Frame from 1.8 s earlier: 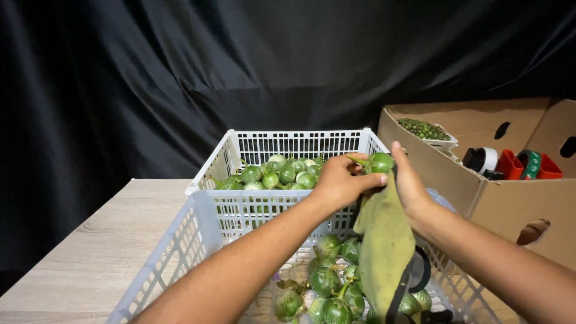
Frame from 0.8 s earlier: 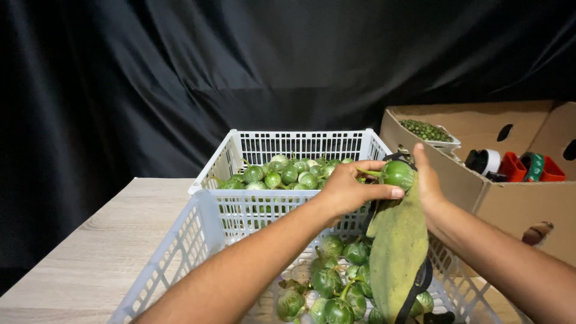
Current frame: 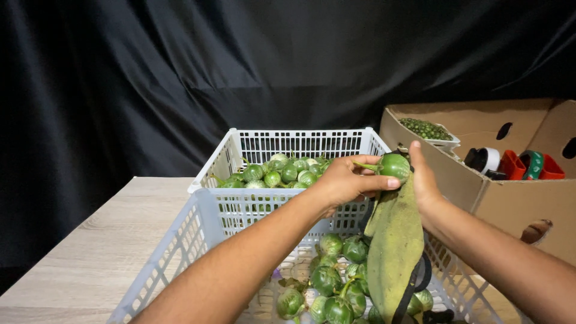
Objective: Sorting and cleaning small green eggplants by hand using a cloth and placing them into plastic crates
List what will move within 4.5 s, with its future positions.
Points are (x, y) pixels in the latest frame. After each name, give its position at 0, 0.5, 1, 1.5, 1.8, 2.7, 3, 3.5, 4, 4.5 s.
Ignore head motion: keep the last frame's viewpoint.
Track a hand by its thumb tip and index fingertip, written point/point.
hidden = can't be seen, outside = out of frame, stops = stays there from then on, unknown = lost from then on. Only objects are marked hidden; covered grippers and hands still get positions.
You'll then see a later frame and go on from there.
round green eggplant with stem: (393, 167) (381, 179) (388, 195) (387, 198) (387, 200) (384, 206) (382, 206) (388, 198) (392, 192) (378, 177)
left hand: (399, 185)/(389, 163) (384, 201)/(380, 170) (385, 214)/(391, 180) (379, 216)/(385, 184) (381, 218)/(387, 186) (381, 226)/(385, 194) (380, 225)/(385, 194) (380, 217)/(387, 185) (389, 211)/(390, 181) (383, 196)/(375, 175)
right hand: (414, 140)/(398, 159) (390, 147)/(375, 168) (379, 151)/(382, 176) (373, 155)/(376, 181) (372, 154)/(377, 177) (369, 158)/(376, 180) (364, 158)/(371, 180) (371, 157)/(371, 181) (385, 154)/(379, 171) (381, 141)/(361, 167)

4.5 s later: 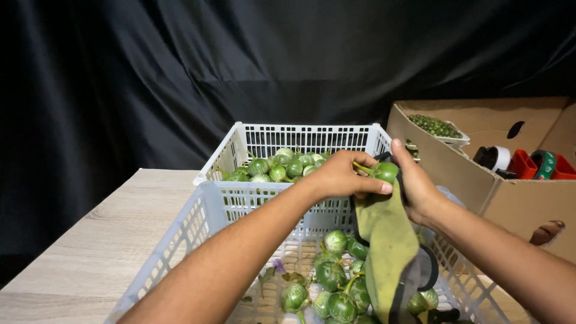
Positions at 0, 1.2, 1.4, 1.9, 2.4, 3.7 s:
yellow-green and gray cloth: (391, 243) (405, 256) (403, 256) (394, 246) (404, 249) (396, 231)
round green eggplant with stem: (385, 174) (404, 194) (403, 195) (382, 188) (396, 191) (276, 155)
left hand: (390, 193)/(382, 171) (398, 217)/(407, 175) (396, 217)/(404, 179) (383, 209)/(380, 177) (387, 210)/(393, 175) (283, 165)/(268, 152)
right hand: (390, 137)/(367, 163) (397, 146)/(389, 174) (395, 143)/(389, 176) (385, 144)/(375, 165) (397, 153)/(382, 173) (388, 150)/(370, 160)

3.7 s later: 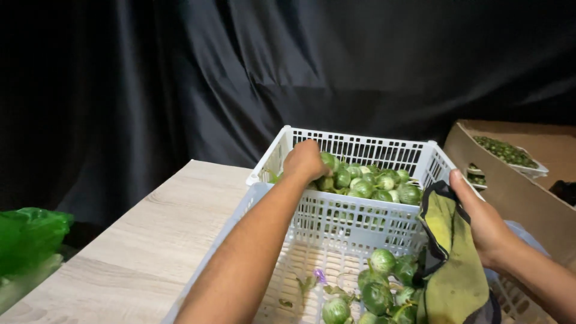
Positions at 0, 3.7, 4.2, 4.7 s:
yellow-green and gray cloth: (455, 263) (435, 313) (433, 312) (426, 280)
left hand: (332, 174)/(317, 159) (391, 298)/(391, 285) (392, 295)/(392, 281) (393, 245)/(402, 242)

